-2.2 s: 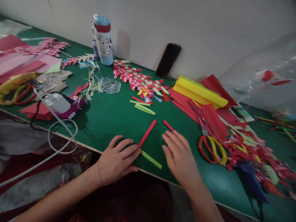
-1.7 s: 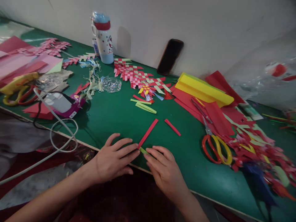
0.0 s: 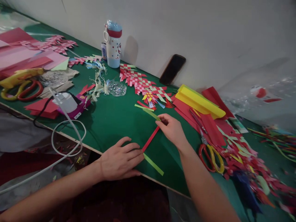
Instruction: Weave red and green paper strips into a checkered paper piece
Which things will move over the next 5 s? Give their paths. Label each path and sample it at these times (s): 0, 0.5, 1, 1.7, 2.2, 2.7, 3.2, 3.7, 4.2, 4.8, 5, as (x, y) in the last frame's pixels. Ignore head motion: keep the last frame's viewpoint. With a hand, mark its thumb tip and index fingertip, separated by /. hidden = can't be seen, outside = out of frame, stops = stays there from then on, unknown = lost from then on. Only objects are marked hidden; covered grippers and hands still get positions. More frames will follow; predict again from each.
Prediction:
long folded green paper strip: (152, 115) (171, 146) (173, 146) (172, 156) (181, 153) (167, 123) (137, 131) (137, 131) (139, 132) (168, 142) (169, 141)
thin folded green paper strip: (144, 108) (144, 108) (144, 108) (144, 108) (144, 108) (144, 108) (145, 108) (152, 112) stops
left hand: (141, 174)/(145, 157) (141, 174)/(145, 157) (142, 172)/(147, 158) (142, 171)/(145, 157) (142, 171)/(145, 157) (142, 171)/(146, 156) (143, 172)/(146, 157) (142, 172)/(145, 157) (142, 171)/(146, 156) (144, 173)/(146, 158) (144, 158)/(147, 156)
right hand: (157, 121)/(157, 120) (170, 153)/(169, 154) (171, 155)/(171, 157) (166, 156)/(164, 156) (173, 148)/(173, 150) (159, 122)/(159, 125) (155, 112)/(152, 109) (159, 113)/(156, 108) (145, 129)/(140, 132) (164, 151)/(165, 153) (164, 148)/(165, 153)

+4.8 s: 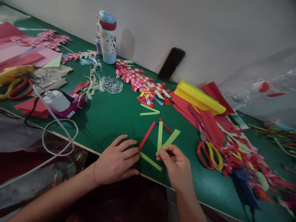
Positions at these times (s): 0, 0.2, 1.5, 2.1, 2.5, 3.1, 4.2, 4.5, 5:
long folded red paper strip: (147, 136) (148, 136) (145, 139) (155, 147) (153, 140) (154, 141) (154, 142) (153, 142) (146, 137)
long folded green paper strip: (164, 140) (166, 139) (176, 129) (176, 129) (176, 131) (162, 125) (162, 126) (160, 132) (149, 137)
left hand: (140, 172)/(142, 156) (140, 156)/(143, 155) (139, 151)/(138, 138) (139, 150)/(138, 148) (139, 150)/(138, 148) (139, 150)/(139, 148) (140, 150)/(139, 148) (140, 150)/(139, 148) (139, 150)/(139, 138)
right hand: (160, 149)/(162, 151) (161, 146)/(162, 151) (151, 126)/(151, 126) (178, 150)/(176, 146) (181, 136)/(178, 135) (164, 129)/(163, 130) (171, 130)/(171, 131) (166, 135)/(166, 137) (152, 141)/(150, 143)

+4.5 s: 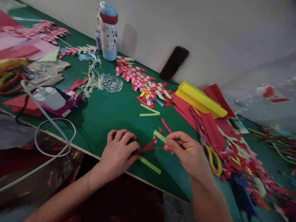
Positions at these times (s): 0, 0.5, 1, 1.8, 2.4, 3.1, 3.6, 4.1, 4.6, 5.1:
long folded red paper strip: (152, 145) (145, 139) (147, 137) (148, 136) (148, 138) stops
flat green paper strip: (150, 165) (150, 165) (150, 165) (147, 164) (146, 165) (145, 165) (143, 162) (143, 163) (143, 163) (147, 166)
long folded green paper strip: (160, 136) (149, 140) (145, 148) (146, 155) (149, 160) (148, 160) (147, 158) (148, 155) (142, 153) (145, 148)
left hand: (138, 153)/(137, 150) (137, 153)/(138, 141) (136, 153)/(138, 140) (137, 153)/(137, 147) (137, 152)/(137, 149) (133, 168)/(139, 161) (133, 173)/(138, 159) stops
right hand: (166, 139)/(166, 141) (151, 144)/(149, 146) (149, 148)/(144, 146) (150, 157)/(145, 152) (148, 162)/(146, 155) (147, 162)/(144, 153) (145, 165)/(143, 154) (145, 164)/(141, 155) (144, 153)/(143, 155) (149, 146)/(149, 142)

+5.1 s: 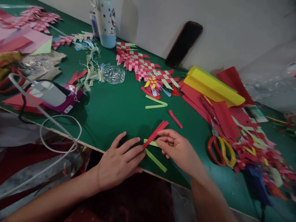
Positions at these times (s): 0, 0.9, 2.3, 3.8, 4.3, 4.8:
long folded red paper strip: (155, 134) (158, 132) (158, 130) (161, 135) stops
long folded green paper strip: (154, 143) (154, 132) (157, 129) (154, 126) (155, 132) (159, 134)
right hand: (157, 140)/(157, 135) (167, 124)/(167, 114) (170, 120)/(164, 117) (162, 117)/(157, 108) (169, 122)/(164, 121) (183, 138)/(175, 135)

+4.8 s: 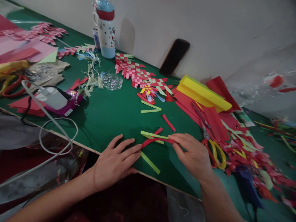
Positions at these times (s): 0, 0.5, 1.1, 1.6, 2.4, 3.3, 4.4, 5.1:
flat green paper strip: (150, 163) (151, 163) (150, 162) (151, 163) (154, 167) (151, 163) (145, 158) (144, 157)
long folded green paper strip: (153, 136) (155, 137) (151, 132) (150, 135) (153, 138) (147, 142) (145, 152) (145, 151)
left hand: (138, 170)/(140, 154) (138, 171)/(140, 154) (138, 170)/(140, 154) (142, 174)/(143, 152) (153, 160)/(149, 139) (139, 168)/(142, 155) (136, 169)/(140, 157) (136, 168)/(140, 153)
right hand: (174, 139)/(167, 137) (176, 135)/(170, 132) (171, 125)/(163, 123) (168, 130)/(162, 128) (172, 147)/(168, 143) (154, 154)/(152, 142) (144, 159)/(143, 147) (150, 158)/(146, 153)

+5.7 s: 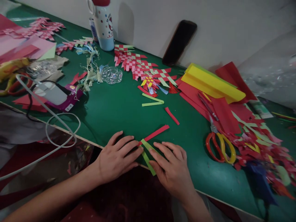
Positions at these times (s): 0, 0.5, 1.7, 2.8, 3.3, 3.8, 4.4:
long folded green paper strip: (150, 148) (150, 151) (151, 157) (150, 155) (145, 150) (148, 154) (145, 151)
left hand: (138, 161)/(143, 149) (138, 162)/(143, 149) (136, 166)/(141, 151) (140, 174)/(142, 154) (138, 171)/(142, 154) (137, 169)/(143, 154) (135, 165)/(142, 150)
right hand: (152, 158)/(148, 151) (153, 148)/(150, 140) (153, 145)/(149, 137) (152, 144)/(149, 137) (151, 147)/(139, 138) (148, 154)/(148, 147) (148, 157)/(146, 149)

